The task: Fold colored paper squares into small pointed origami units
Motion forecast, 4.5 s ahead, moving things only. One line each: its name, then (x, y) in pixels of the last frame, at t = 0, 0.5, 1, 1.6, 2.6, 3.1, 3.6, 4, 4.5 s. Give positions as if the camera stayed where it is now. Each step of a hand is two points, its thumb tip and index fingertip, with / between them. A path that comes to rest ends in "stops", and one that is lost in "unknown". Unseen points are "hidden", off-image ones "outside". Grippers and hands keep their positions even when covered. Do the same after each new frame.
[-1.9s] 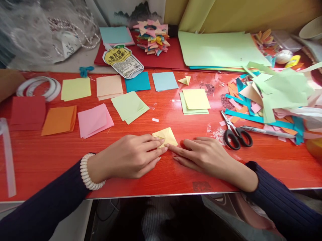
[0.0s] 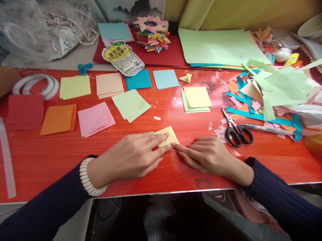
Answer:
folded yellow origami paper: (167, 138) (168, 138) (170, 141) (169, 140) (167, 130) (165, 128) (164, 128) (165, 130) (161, 132)
left hand: (161, 156)/(172, 145) (158, 153)/(167, 149) (164, 156)/(167, 142) (161, 149)/(165, 145) (161, 139)/(164, 134) (162, 131)/(159, 130) (162, 131)/(164, 120) (165, 126)/(165, 121) (166, 125)/(161, 136)
right hand: (183, 153)/(174, 143) (188, 147)/(180, 142) (179, 152)/(174, 142) (180, 144)/(176, 139) (174, 140)/(168, 130) (173, 129)/(172, 130) (171, 127)/(174, 125) (171, 127)/(172, 130) (169, 129)/(169, 139)

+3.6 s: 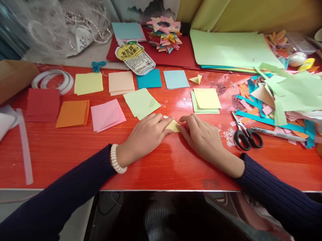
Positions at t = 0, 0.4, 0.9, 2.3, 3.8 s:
folded yellow origami paper: (173, 127) (174, 129) (172, 131) (179, 123) (174, 138)
left hand: (171, 129)/(173, 119) (175, 125)/(175, 120) (177, 123)/(171, 134) (179, 126)/(175, 128) (176, 130)/(168, 134)
right hand: (180, 126)/(182, 125) (181, 126)/(181, 129) (180, 128)/(179, 138) (179, 129)/(175, 135) (181, 135)/(179, 141)

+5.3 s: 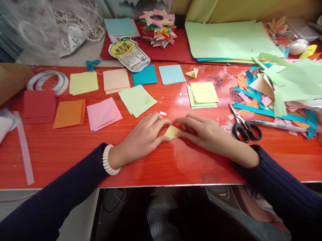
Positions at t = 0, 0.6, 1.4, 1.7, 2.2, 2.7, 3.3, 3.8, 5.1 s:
left hand: (171, 137)/(174, 125) (170, 137)/(176, 128) (170, 140)/(176, 132) (168, 140)/(174, 134) (169, 140)/(174, 137) (168, 140)/(176, 136) (165, 147)/(177, 138) (172, 135)/(171, 129) (176, 123)/(172, 129)
right hand: (179, 133)/(174, 125) (179, 131)/(178, 129) (182, 136)/(177, 132) (182, 135)/(178, 133) (182, 135)/(177, 133) (182, 134)/(178, 133) (184, 132)/(183, 133) (181, 133)/(174, 131) (174, 137)/(171, 141)

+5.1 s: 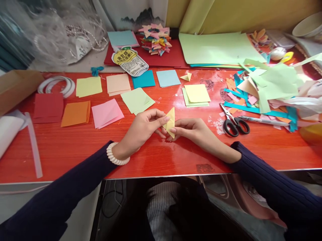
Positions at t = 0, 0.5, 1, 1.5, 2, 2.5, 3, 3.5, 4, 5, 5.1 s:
folded yellow origami paper: (170, 123) (166, 126) (164, 127) (163, 124) (163, 128) (160, 126) (159, 129) (161, 129) (163, 129) (161, 124) (161, 124)
left hand: (172, 117)/(169, 124) (170, 120)/(165, 130) (168, 122)/(174, 117) (169, 121)/(170, 123) (171, 121)/(170, 127) (173, 125)/(169, 130) (174, 128)/(169, 133) (175, 130)/(166, 136) (170, 122)/(162, 131) (173, 123)/(165, 131) (171, 124)/(162, 133)
right hand: (170, 129)/(168, 134) (168, 132)/(164, 137) (169, 132)/(166, 137) (178, 116)/(171, 124) (168, 129)/(166, 135) (169, 132)/(169, 140) (169, 135)/(170, 144) (167, 138)/(170, 145) (167, 129)/(171, 140) (170, 129)/(177, 140) (170, 132)/(177, 141)

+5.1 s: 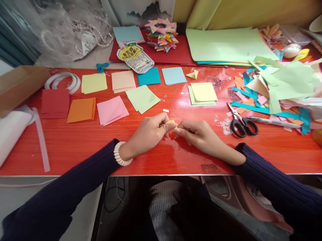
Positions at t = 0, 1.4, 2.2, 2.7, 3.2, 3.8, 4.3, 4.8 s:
folded yellow origami paper: (172, 123) (206, 72) stops
yellow paper square: (204, 92) (204, 92) (209, 87) (186, 106) (194, 112) (184, 114) (186, 102) (185, 113)
left hand: (178, 122)/(168, 132) (165, 105)/(169, 112) (168, 109)/(171, 118) (172, 118)/(185, 113) (180, 125)/(185, 123) (179, 113)/(178, 106) (180, 109)/(175, 102) (160, 113)/(182, 111)
right hand: (176, 131)/(182, 140) (212, 69)/(217, 76) (207, 92)/(207, 77) (186, 116)/(178, 97) (194, 108)/(187, 96) (184, 119)/(178, 113) (189, 113)/(187, 101) (197, 100)/(182, 101)

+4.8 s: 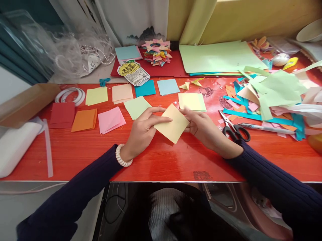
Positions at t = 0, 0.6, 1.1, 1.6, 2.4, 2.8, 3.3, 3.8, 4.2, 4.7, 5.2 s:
yellow paper square: (172, 123) (172, 119) (169, 125) (167, 129) (166, 128) (166, 129) (167, 130) (169, 131) (174, 135) (169, 131) (172, 132)
left hand: (152, 122)/(171, 121) (168, 125)/(168, 124) (167, 123)/(167, 113) (170, 123)/(169, 126) (169, 122)/(168, 127) (169, 122)/(167, 128) (170, 123)/(167, 129) (170, 125)/(167, 131) (168, 139)/(174, 137) (164, 143)/(174, 138) (163, 143)/(172, 139)
right hand: (184, 111)/(172, 111) (179, 118)/(170, 115) (172, 126)/(167, 129) (170, 127)/(168, 130) (170, 126)/(169, 132) (171, 127)/(169, 132) (172, 127)/(169, 130) (173, 126)/(172, 129) (175, 128)/(174, 132) (175, 129)/(175, 134) (179, 148)/(175, 138)

